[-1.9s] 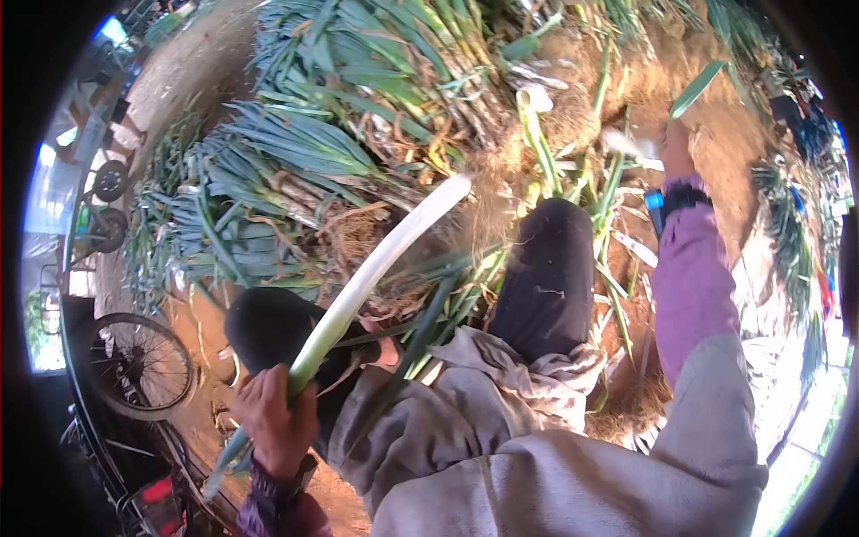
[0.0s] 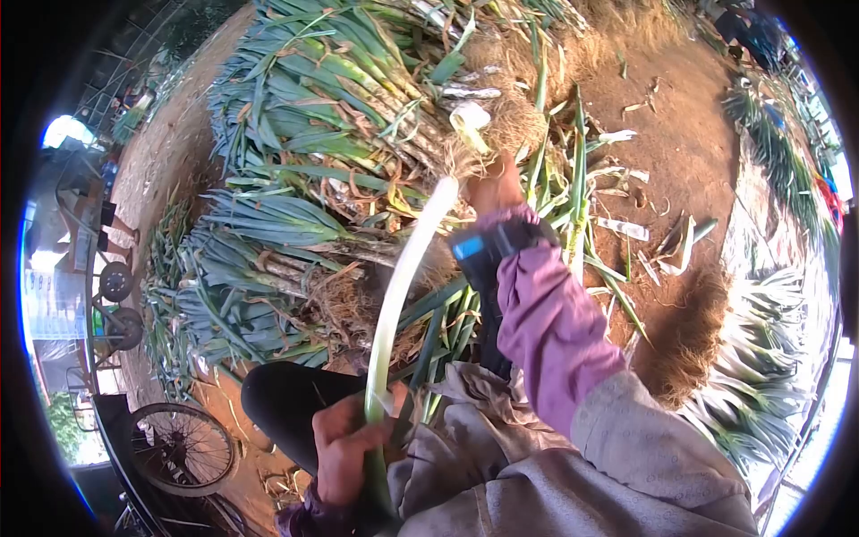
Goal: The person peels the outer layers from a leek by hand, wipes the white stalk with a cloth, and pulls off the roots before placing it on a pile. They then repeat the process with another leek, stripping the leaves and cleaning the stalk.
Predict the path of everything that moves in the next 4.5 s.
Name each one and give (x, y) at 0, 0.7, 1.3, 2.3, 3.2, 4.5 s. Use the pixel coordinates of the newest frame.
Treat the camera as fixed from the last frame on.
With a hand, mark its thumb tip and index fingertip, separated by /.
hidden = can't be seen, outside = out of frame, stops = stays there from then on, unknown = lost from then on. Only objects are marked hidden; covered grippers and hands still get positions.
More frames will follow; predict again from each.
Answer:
leek with white stalk: (391, 311) (315, 328) (337, 344) (357, 338) (380, 336) (384, 328)
left hand: (380, 426)/(386, 418) (319, 412)/(344, 397) (361, 409)/(362, 388) (365, 426)/(357, 418) (388, 401)/(373, 398) (390, 360)/(373, 370)
right hand: (468, 161)/(469, 160) (433, 188)/(439, 198) (348, 351)/(371, 375) (400, 266)/(382, 256) (410, 282)/(396, 268) (435, 235)/(440, 238)

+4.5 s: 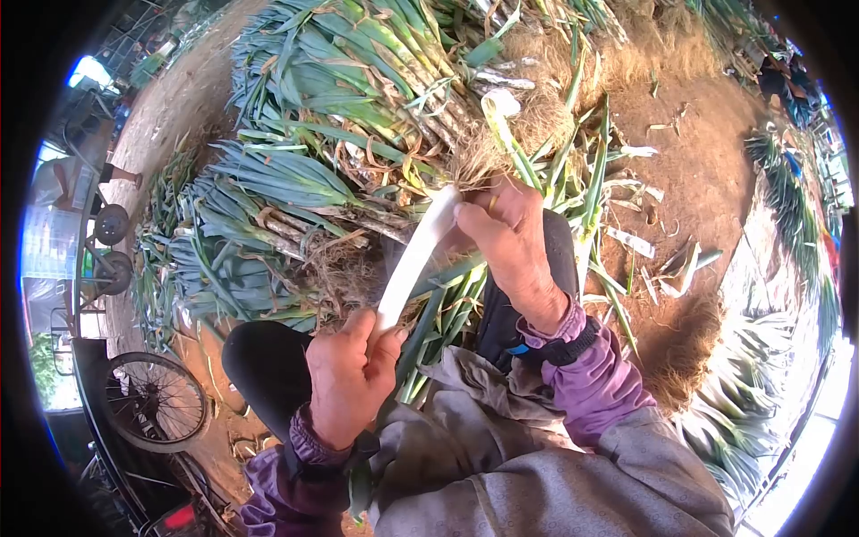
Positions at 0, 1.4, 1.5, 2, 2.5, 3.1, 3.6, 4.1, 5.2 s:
leek with white stalk: (395, 298) (384, 301) (384, 303) (426, 356) (419, 333) (415, 325) (408, 317) (404, 309) (410, 310)
left hand: (394, 334)/(374, 343) (382, 337)/(389, 346) (388, 342)/(384, 350) (418, 419)/(435, 406) (400, 389)/(383, 374) (404, 376)/(382, 363) (390, 362)/(359, 332) (383, 357)/(346, 313) (368, 364)/(359, 331)
right hand: (465, 207)/(469, 212) (455, 216)/(457, 200) (469, 209)/(465, 208) (509, 186)/(477, 200) (509, 214)/(480, 232) (481, 238)/(467, 252) (500, 215)/(487, 239) (503, 221)/(491, 240) (499, 220)/(482, 220)

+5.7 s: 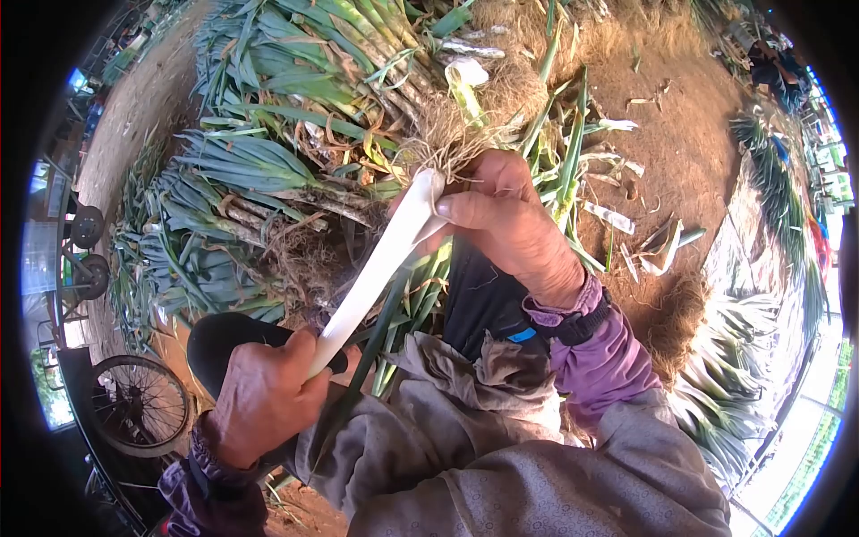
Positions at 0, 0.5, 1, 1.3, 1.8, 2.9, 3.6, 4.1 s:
leek with white stalk: (353, 309) (359, 321) (345, 328) (348, 326) (290, 313) (376, 342) (395, 351) (344, 310)
beige wiping cloth: (499, 376) (499, 376) (499, 376) (499, 376) (499, 376) (499, 376) (499, 376) (463, 372)
left hand: (320, 366)/(307, 357) (334, 398)/(306, 387) (334, 404)/(313, 394) (335, 411)/(330, 390) (290, 391)/(320, 374) (364, 296)/(370, 313) (364, 425)/(361, 410) (337, 390)/(311, 390)
right hand: (443, 197)/(440, 205) (431, 212)/(424, 194) (418, 221)/(401, 199) (392, 223)/(384, 200) (387, 217)/(405, 213) (406, 164)/(397, 199) (450, 170)/(460, 194) (498, 367)/(496, 358)

